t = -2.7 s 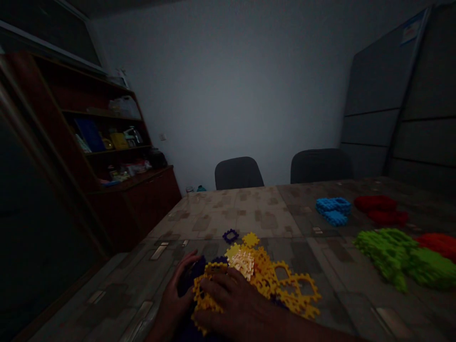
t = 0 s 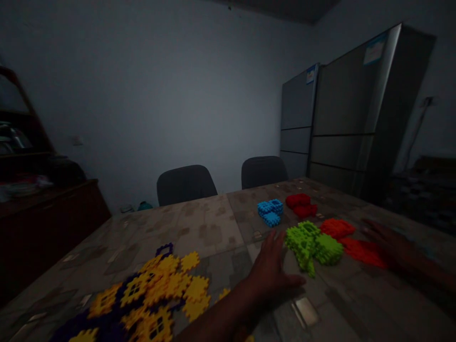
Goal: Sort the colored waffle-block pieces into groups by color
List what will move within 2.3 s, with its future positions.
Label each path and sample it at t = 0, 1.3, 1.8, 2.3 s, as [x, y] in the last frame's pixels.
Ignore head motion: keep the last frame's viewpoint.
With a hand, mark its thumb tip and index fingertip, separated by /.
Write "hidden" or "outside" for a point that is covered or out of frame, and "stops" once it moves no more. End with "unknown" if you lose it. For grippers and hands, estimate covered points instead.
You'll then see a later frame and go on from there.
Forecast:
green and orange waffle blocks: [317, 245] [263, 250] [192, 271] outside
left hand: [306, 292]/[284, 235] [270, 273]/[255, 241] [176, 284]/[182, 255] outside
right hand: [362, 227]/[356, 226] [274, 240]/[265, 236] [196, 254]/[190, 245] outside/[109, 320]

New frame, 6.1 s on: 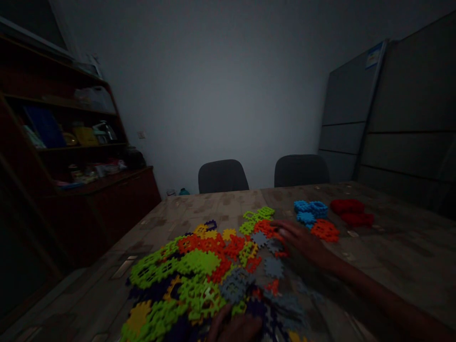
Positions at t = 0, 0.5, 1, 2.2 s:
green and orange waffle blocks: [196, 271] [198, 271] [200, 272] [221, 267]

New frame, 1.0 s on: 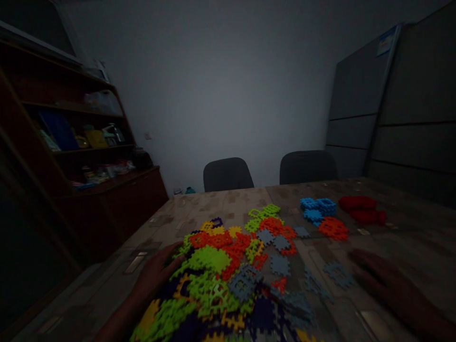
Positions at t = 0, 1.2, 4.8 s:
green and orange waffle blocks: [207, 268] [227, 263] [224, 272]
light blue waffle blocks: [317, 209] [312, 210] [252, 244]
dark red waffle blocks: [362, 209] [362, 209] [325, 234]
left hand: [183, 255]/[183, 244] [230, 237]/[232, 224] [205, 279]/[211, 260]
right hand: [356, 269]/[348, 257] [307, 198]/[307, 194] [318, 240]/[317, 224]

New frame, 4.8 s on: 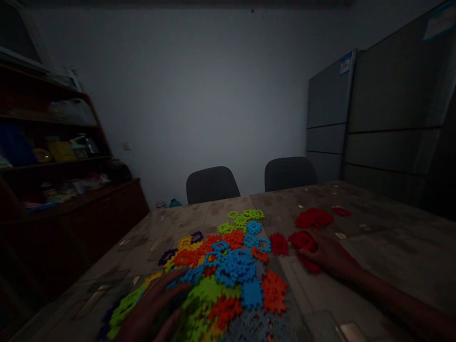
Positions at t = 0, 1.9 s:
dark red waffle blocks: [308, 242] [293, 288]
left hand: [175, 313]/[185, 288] [129, 320]/[132, 301]
right hand: [301, 249]/[300, 232] [274, 244]/[269, 234]

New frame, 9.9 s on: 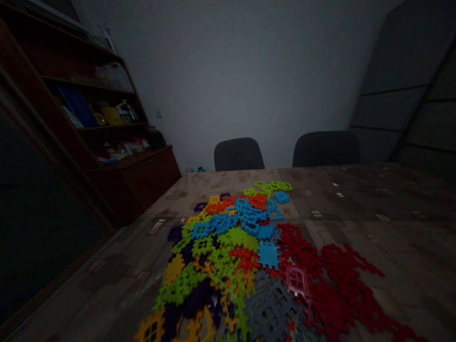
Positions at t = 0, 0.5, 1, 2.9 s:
light blue waffle blocks: [244, 221] [244, 221] [244, 221] [245, 233]
dark red waffle blocks: [328, 283] [328, 283] [313, 271] [293, 253]

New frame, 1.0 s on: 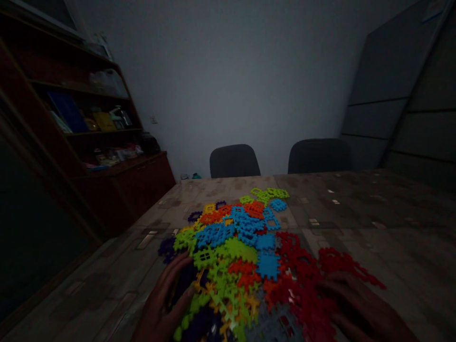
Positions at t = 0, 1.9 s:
light blue waffle blocks: [244, 231] [242, 245]
dark red waffle blocks: [313, 283] [293, 266]
left hand: [188, 284]/[189, 262] [213, 222]/[215, 213]
right hand: [334, 311]/[318, 290] [229, 214]/[229, 216]

